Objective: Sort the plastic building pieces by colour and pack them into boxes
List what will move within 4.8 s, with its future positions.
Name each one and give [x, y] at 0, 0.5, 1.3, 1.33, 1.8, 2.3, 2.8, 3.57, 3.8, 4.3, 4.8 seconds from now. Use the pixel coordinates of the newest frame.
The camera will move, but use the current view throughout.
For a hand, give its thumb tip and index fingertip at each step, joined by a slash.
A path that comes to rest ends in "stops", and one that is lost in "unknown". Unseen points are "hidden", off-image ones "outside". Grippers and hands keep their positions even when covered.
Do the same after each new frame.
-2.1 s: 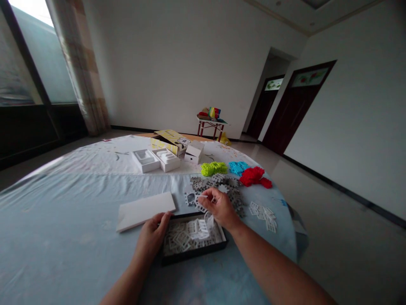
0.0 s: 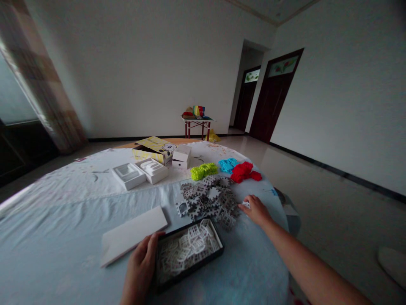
bunch of white plastic pieces: [246, 204] [250, 193] hidden hidden hidden hidden hidden hidden hidden hidden hidden
white square plastic piece: [260, 223] [260, 223] [260, 223] [260, 223] [253, 216] [255, 220] hidden hidden hidden hidden hidden
right hand: [241, 205]/[244, 203] [240, 192]/[241, 193] [217, 200]/[214, 197] [222, 199]/[220, 196] [251, 223]/[251, 209] [253, 225]/[251, 218] [200, 238]/[196, 226] [190, 230]/[184, 226] [187, 249]/[183, 239] [176, 264]/[171, 254] [204, 245]/[201, 237]

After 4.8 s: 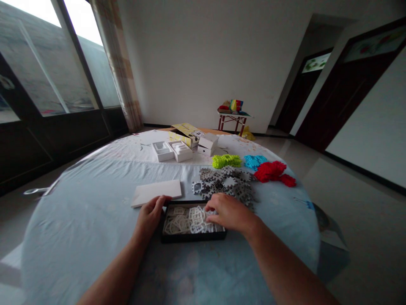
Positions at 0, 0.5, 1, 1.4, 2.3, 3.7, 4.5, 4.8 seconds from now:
flat white lid: [157, 191] [157, 191] [157, 192] [156, 191] [193, 215] stops
left hand: [166, 196]/[171, 200] [160, 195]/[165, 197] [149, 203]/[144, 182] [147, 204]/[141, 186] [177, 236]/[179, 200] [177, 231]/[179, 200] [179, 209]/[180, 200] [177, 203]/[177, 198]
right hand: [206, 221]/[205, 214] [200, 222]/[199, 220] [213, 196]/[210, 196] [219, 191]/[216, 191] [226, 186]/[221, 185] [213, 217]/[208, 203] [214, 212]/[211, 204] [218, 202]/[216, 198]

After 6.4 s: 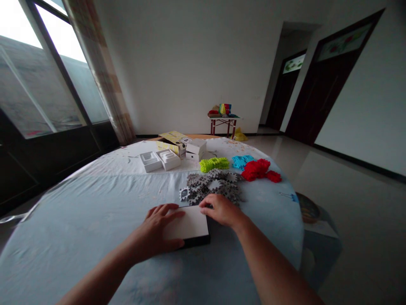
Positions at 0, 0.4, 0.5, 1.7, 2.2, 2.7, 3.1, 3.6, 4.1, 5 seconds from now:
black cardboard box: [178, 231] [178, 231] [178, 231] [221, 141] [222, 148] [223, 151] stops
flat white lid: [179, 224] [176, 224] [176, 224] [222, 136] [222, 145] [223, 148] stops
open white cardboard box: [168, 159] [168, 159] [168, 159] [168, 159] [168, 159] [168, 159] [168, 159] [167, 160] [170, 163] [163, 222]
white moulded insert with round bump: [167, 156] [167, 156] [167, 156] [167, 156] [167, 156] [167, 156] [167, 156] [166, 158] [170, 160] [164, 221]
left hand: [179, 244]/[186, 215] [169, 216]/[173, 199] [156, 201]/[160, 192] unknown
right hand: [202, 211]/[199, 209] [204, 238]/[199, 199] [209, 250]/[198, 202] [227, 146]/[234, 137] [221, 152]/[230, 148] [223, 153]/[230, 150] [217, 149]/[220, 146] [163, 168]/[174, 156] [175, 173]/[180, 154] [192, 242]/[184, 202]

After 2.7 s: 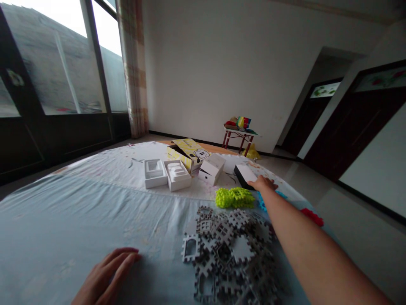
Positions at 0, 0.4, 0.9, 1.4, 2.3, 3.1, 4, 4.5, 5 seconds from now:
open white cardboard box: [177, 175] [177, 175] [176, 176] [180, 186] outside outside outside outside outside
white moulded insert with round bump: [176, 170] [176, 170] [176, 173] [181, 180] outside outside [159, 221] [130, 234] [136, 233]
right hand: [249, 182]/[258, 180] [242, 175]/[246, 172] [169, 188]/[187, 173] [185, 204]/[196, 177] outside/[196, 290] outside/[165, 302] [166, 229]/[172, 209] [146, 238]/[152, 213] outside/[168, 279]

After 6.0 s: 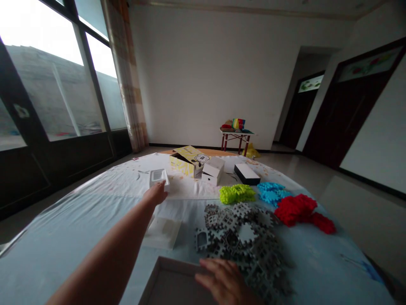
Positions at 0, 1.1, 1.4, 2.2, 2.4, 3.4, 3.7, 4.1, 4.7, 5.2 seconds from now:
open white cardboard box: [181, 286] outside outside outside outside outside outside outside outside outside
white box with compartment tray: [159, 180] [159, 208] [168, 236] [154, 289] [154, 291] [152, 294] [154, 288] [157, 278] [153, 218] [155, 220]
left hand: [167, 192]/[167, 183] [129, 219]/[131, 219] [128, 261]/[132, 257] outside outside outside outside/[122, 290] [125, 281]/[113, 298] [130, 220]/[130, 224] [128, 237]/[132, 241]
right hand: outside/[194, 279] outside/[210, 281] outside outside outside outside outside outside outside outside

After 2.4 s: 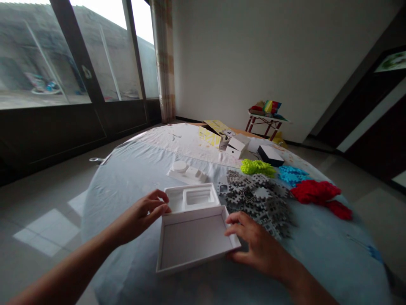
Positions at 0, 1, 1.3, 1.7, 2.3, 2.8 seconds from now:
open white cardboard box: [197, 240] [195, 239] [193, 240] [192, 240] [192, 237] [200, 223]
white box with compartment tray: [192, 199] [191, 200] [190, 199] [189, 198] [184, 167] [189, 166]
left hand: [167, 208]/[171, 217] [169, 205]/[173, 212] [170, 195]/[172, 193] [173, 191]/[166, 198] [171, 162]/[170, 166] [173, 169]/[174, 173]
right hand: [235, 256]/[226, 238] [234, 255]/[224, 236] [233, 258]/[223, 234] [233, 258]/[223, 235] [231, 257]/[223, 233] [233, 242]/[232, 237]

